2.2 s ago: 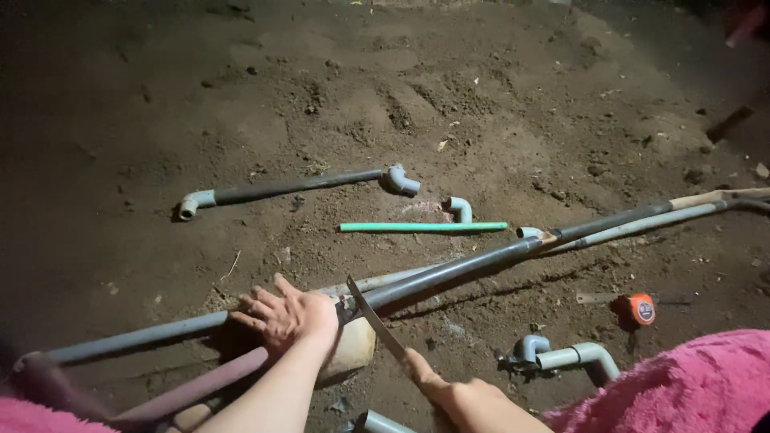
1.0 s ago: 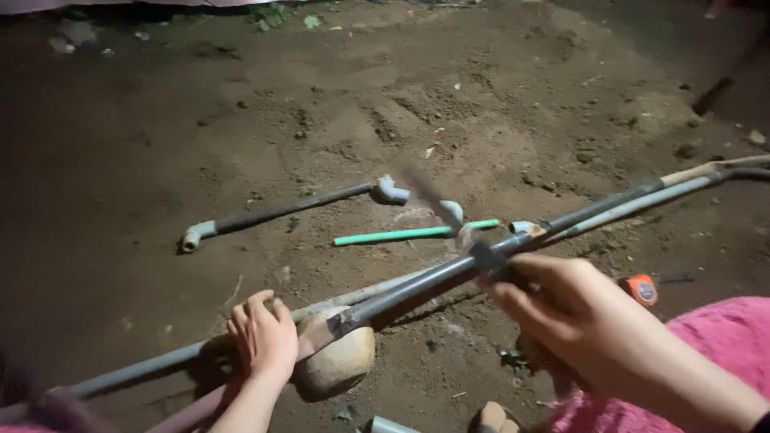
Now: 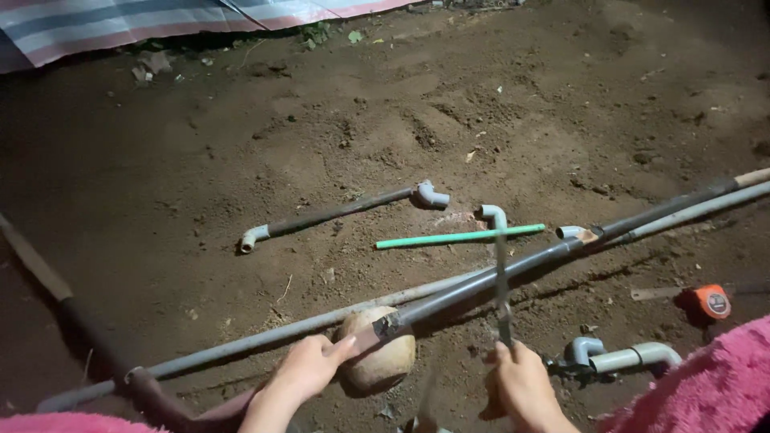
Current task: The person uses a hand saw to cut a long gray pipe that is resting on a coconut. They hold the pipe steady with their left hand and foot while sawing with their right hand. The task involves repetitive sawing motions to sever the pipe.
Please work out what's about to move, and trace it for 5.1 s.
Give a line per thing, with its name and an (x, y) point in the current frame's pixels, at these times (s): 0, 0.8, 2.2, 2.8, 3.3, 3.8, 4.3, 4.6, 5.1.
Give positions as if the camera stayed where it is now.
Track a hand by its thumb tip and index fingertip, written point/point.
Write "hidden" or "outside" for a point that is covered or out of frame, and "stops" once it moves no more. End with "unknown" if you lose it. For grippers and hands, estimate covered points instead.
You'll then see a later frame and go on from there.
small hand saw with black handle: (503, 303) (535, 343) stops
long dark gray pipe with bent reddish end: (450, 297) (469, 315) (510, 340) (502, 322) (491, 319) (481, 315) stops
left hand: (353, 339)/(337, 361) (408, 349)/(394, 374) (461, 406)/(441, 401) (438, 360)/(444, 389) (422, 371)/(422, 358) (407, 372)/(410, 361) (404, 346)/(398, 379) (421, 354)/(405, 379) (423, 346)/(409, 369)
right hand: (498, 342)/(484, 359) (478, 317)/(446, 329) (479, 331)/(504, 346) (467, 319)/(449, 327) (448, 325)/(447, 342) (451, 325)/(439, 340) (436, 338)/(451, 344) (443, 340)/(438, 344) (441, 347)/(442, 350)

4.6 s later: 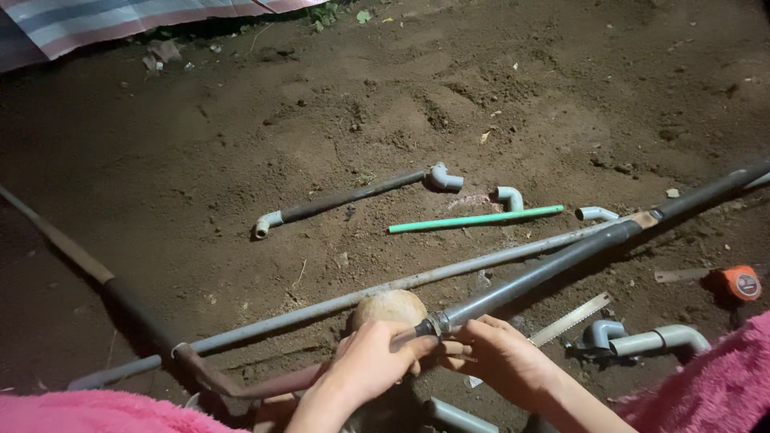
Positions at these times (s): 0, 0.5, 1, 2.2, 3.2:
long dark gray pipe with bent reddish end: (496, 298) (494, 297) (496, 304) (476, 279) (481, 277)
left hand: (436, 338)/(420, 363) (438, 331)/(424, 352) (439, 344)/(426, 358) (410, 312)/(402, 303) (400, 321)/(383, 288)
right hand: (458, 324)/(453, 328) (456, 331)/(457, 334) (462, 341)/(450, 349) (493, 376)/(497, 384) (494, 339)/(497, 357)

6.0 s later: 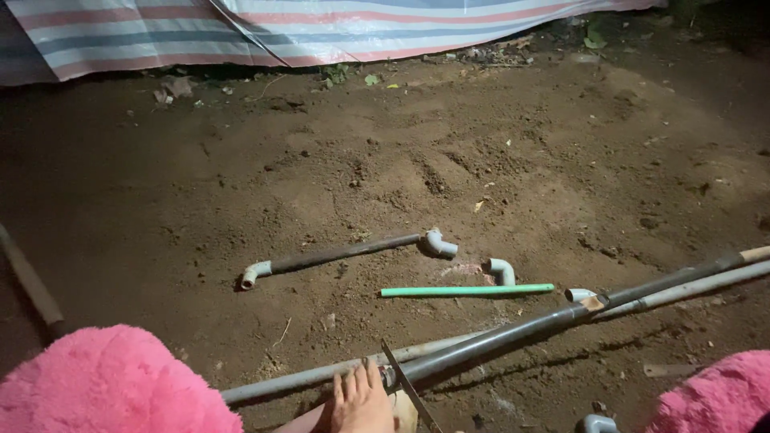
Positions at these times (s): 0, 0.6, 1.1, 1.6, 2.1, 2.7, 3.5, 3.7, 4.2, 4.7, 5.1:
small hand saw with black handle: hidden (403, 399) (402, 383) (413, 399) (416, 401) (413, 399) (406, 390) (392, 360) (415, 401) (425, 413) (398, 380)

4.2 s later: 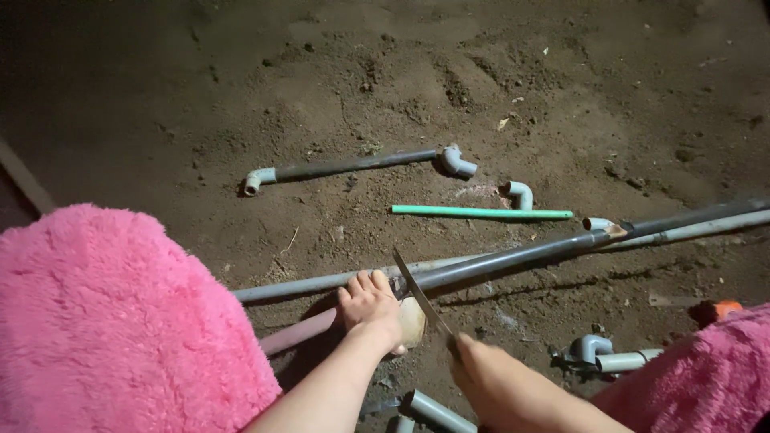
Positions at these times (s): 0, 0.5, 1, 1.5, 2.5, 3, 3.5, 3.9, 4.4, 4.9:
small hand saw with black handle: (432, 315) (439, 326) (415, 294) (408, 277) (443, 330) (421, 299) (408, 278) (446, 335) (426, 308) (406, 275)
left hand: (404, 356)/(374, 281) (403, 357)/(374, 281) (401, 357)/(374, 283) (382, 297)/(377, 281) (402, 357)/(374, 281) (403, 358)/(375, 283) (394, 335)/(376, 281) (398, 360)/(374, 284) (400, 360)/(375, 283) (377, 287)/(377, 281)
right hand: (452, 364)/(456, 364) (470, 393)/(466, 372) (434, 339)/(428, 344) (421, 312)/(422, 325) (468, 395)/(475, 383) (435, 343)/(423, 338) (428, 323)/(426, 330) (473, 391)/(477, 385) (439, 345)/(441, 355) (433, 322)/(433, 323)

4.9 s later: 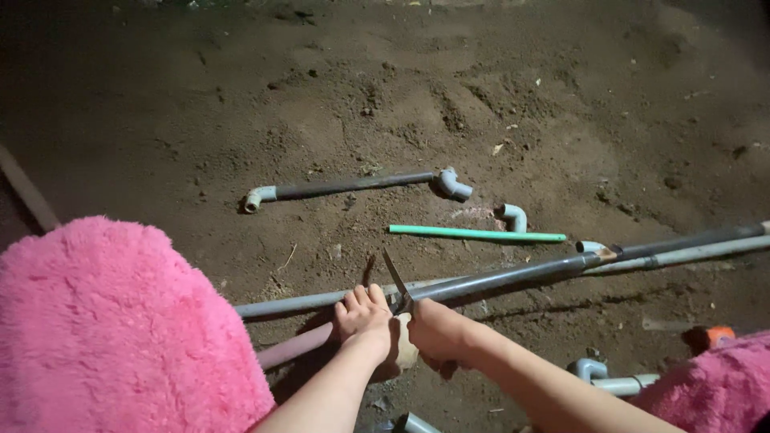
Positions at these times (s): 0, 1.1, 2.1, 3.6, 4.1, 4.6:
small hand saw with black handle: (403, 291) (437, 347) (405, 291) (410, 308) (404, 290) (432, 351)
left hand: (374, 304)/(374, 298) (393, 372)/(373, 296) (374, 303)/(376, 292) (379, 333)/(370, 287) (381, 324)/(371, 288) (393, 380)/(368, 284)
right hand: (429, 338)/(430, 340) (453, 395)/(461, 407) (417, 329)/(414, 337) (424, 360)/(421, 352) (418, 341)/(418, 347) (469, 405)/(479, 401)

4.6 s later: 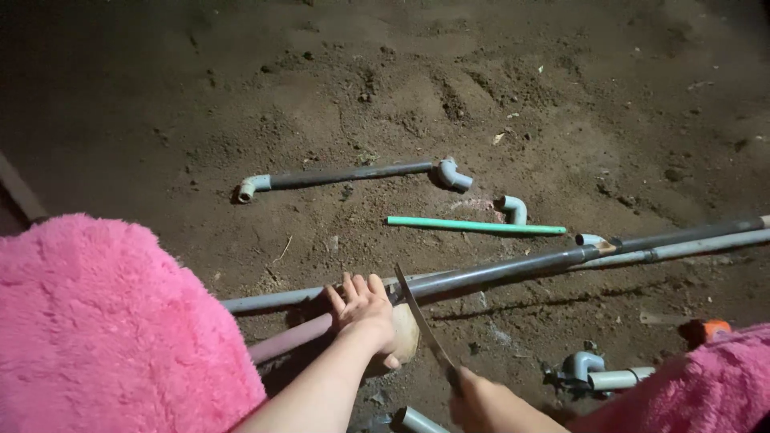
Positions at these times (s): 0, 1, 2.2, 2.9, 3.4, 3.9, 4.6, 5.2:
small hand saw with black handle: (432, 342) (423, 338) (404, 279) (409, 285) (413, 297) (410, 301) stops
left hand: (392, 371)/(368, 274) (391, 367)/(367, 272) (371, 294)/(371, 270) (365, 323)/(364, 276) (362, 297)/(351, 278) (370, 310)/(360, 273) (370, 311)/(353, 274) (383, 332)/(356, 273)
right hand: (468, 395)/(478, 392) (439, 387)/(441, 382) (424, 335)/(426, 348) (416, 328)/(415, 347) (425, 341)/(419, 352) (422, 351)/(415, 362) (421, 380)/(436, 386) (422, 356)/(430, 369)

